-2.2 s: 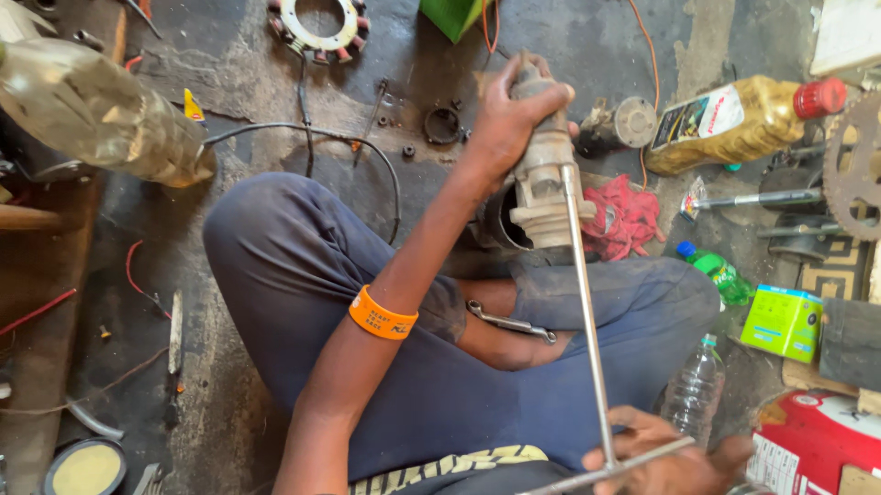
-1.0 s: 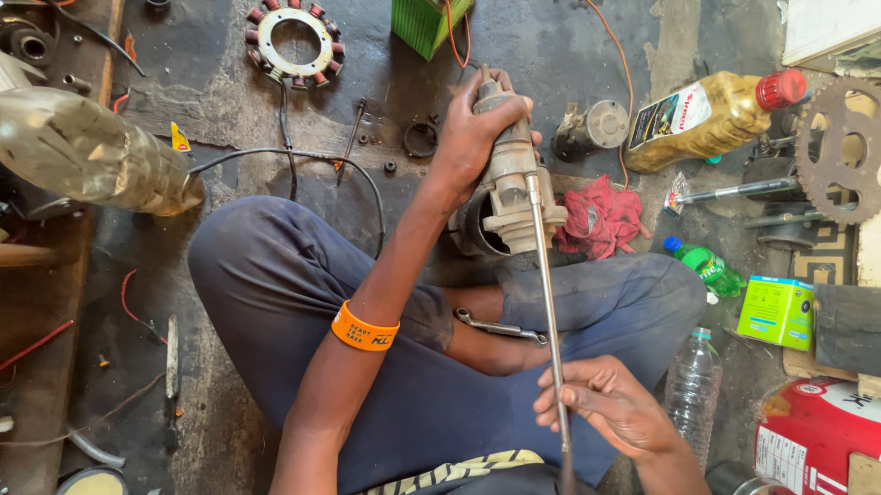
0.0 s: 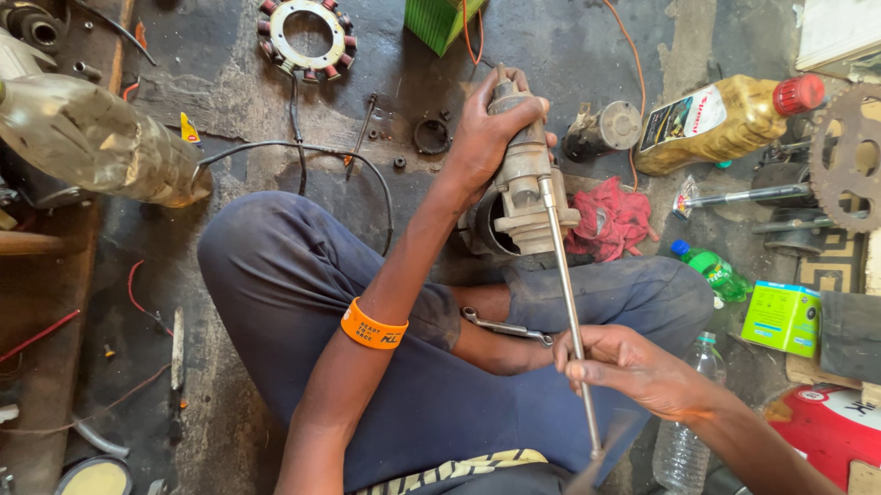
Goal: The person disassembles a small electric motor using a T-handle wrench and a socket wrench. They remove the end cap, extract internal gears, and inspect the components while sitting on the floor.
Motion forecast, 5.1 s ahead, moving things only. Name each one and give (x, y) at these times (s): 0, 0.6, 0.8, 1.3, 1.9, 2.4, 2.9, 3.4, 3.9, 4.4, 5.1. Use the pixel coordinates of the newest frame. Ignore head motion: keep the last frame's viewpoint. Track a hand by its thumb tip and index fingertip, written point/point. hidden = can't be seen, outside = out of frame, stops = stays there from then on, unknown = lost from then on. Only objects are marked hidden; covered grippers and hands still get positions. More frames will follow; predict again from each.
steel T-handle socket wrench: (573, 319) (572, 320) (566, 314) (573, 319) (569, 319) (555, 328) (571, 338) (577, 325) (569, 316) (568, 317) (581, 327)
right hand: (571, 372)/(559, 368) (565, 371)/(561, 357) (572, 361)/(552, 358) (562, 361)/(564, 352) (564, 361)/(563, 350) (560, 367)/(544, 356) (565, 375)/(549, 376) (582, 347)/(563, 359) (581, 339)/(562, 340) (574, 339)/(558, 350) (580, 363)/(574, 360)

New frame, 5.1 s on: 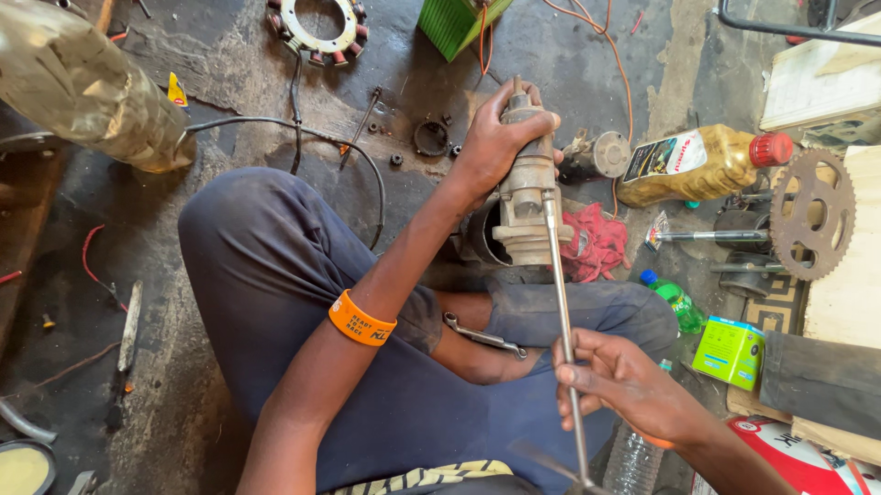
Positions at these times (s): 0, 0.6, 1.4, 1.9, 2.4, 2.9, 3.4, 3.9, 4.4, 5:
grey metal starter motor: (529, 177) (533, 177) (533, 175) (547, 136) (544, 181) (530, 190) (577, 190) (574, 191) (565, 192) (563, 197)
steel T-handle socket wrench: (567, 340) (489, 454) (492, 457) (492, 457) (492, 457) (499, 449) (482, 445) (460, 459) (674, 384) (556, 334)
small dark bolt: hidden (551, 198) (555, 198) (449, 165) (370, 128) stops
left hand: (554, 122)/(542, 104) (558, 114)/(544, 98) (557, 115)/(547, 101) (554, 118)/(549, 101) (561, 116)/(565, 103) (534, 98)/(545, 108) (633, 133)/(585, 121) (618, 146)/(593, 121) (580, 118)/(572, 115) (598, 129)/(582, 124)
right hand: (563, 375)/(556, 371) (537, 443)/(528, 432) (554, 206)/(559, 192) (442, 209)/(443, 190) (592, 290)/(594, 271) (574, 429)/(602, 436) (575, 424)/(578, 417) (555, 454)/(526, 464) outside/(694, 458) (570, 413)/(546, 394)

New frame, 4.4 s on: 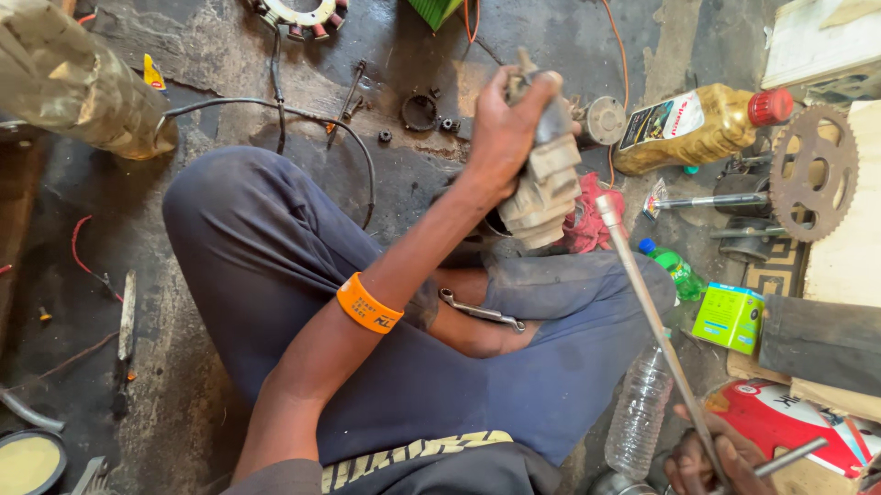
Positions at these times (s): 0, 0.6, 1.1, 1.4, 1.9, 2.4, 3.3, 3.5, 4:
steel T-handle socket wrench: (666, 346) (548, 306) (547, 294) (544, 297) (558, 304) (562, 309) (588, 322) (574, 317) (580, 314)
left hand: (555, 81)/(548, 80) (574, 91)/(559, 88) (575, 91)/(534, 70) (577, 94)/(539, 71) (587, 90)/(549, 70) (586, 94)/(554, 79) (581, 81)/(554, 79) stops
right hand: (735, 450)/(687, 416) (565, 381)/(540, 365) (535, 388)/(531, 363) (516, 412)/(534, 352) (522, 399)/(505, 402) (569, 355)/(547, 357) (602, 377)/(568, 334) (595, 375)/(563, 323) (567, 425)/(585, 321)

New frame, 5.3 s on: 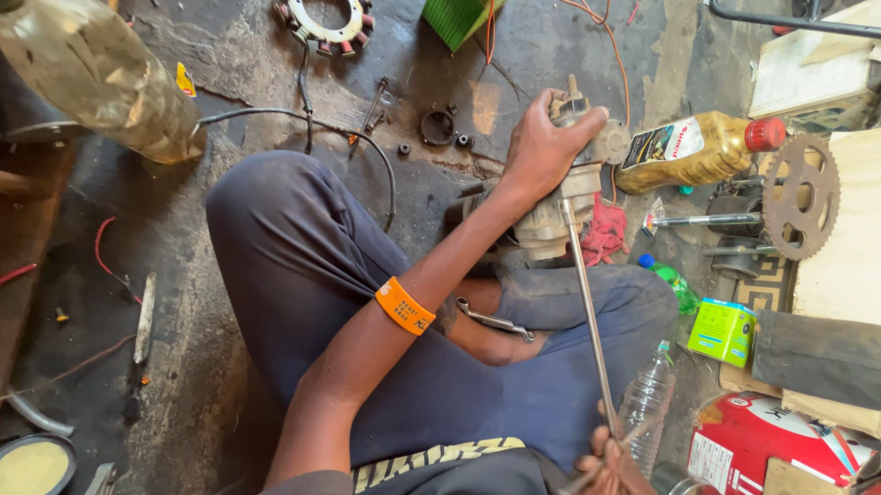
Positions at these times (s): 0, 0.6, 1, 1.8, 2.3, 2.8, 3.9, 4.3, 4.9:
steel T-handle socket wrench: (593, 330) (571, 330) (587, 339) (569, 357) (610, 352) (586, 341) (554, 333) (564, 339) (574, 339)
left hand: (603, 117)/(571, 107) (603, 120)/(569, 106) (599, 122)/(568, 112) (596, 123)/(564, 112) (592, 114)/(562, 106) (586, 110)/(569, 108) (593, 125)/(563, 112) stops
right hand: (612, 451)/(600, 415) (590, 448)/(553, 411) (614, 445)/(592, 461) (581, 493)/(541, 395) (570, 474)/(589, 443) (612, 427)/(582, 428) (540, 420)/(532, 411) (569, 459)/(529, 432) (592, 394)/(563, 394)

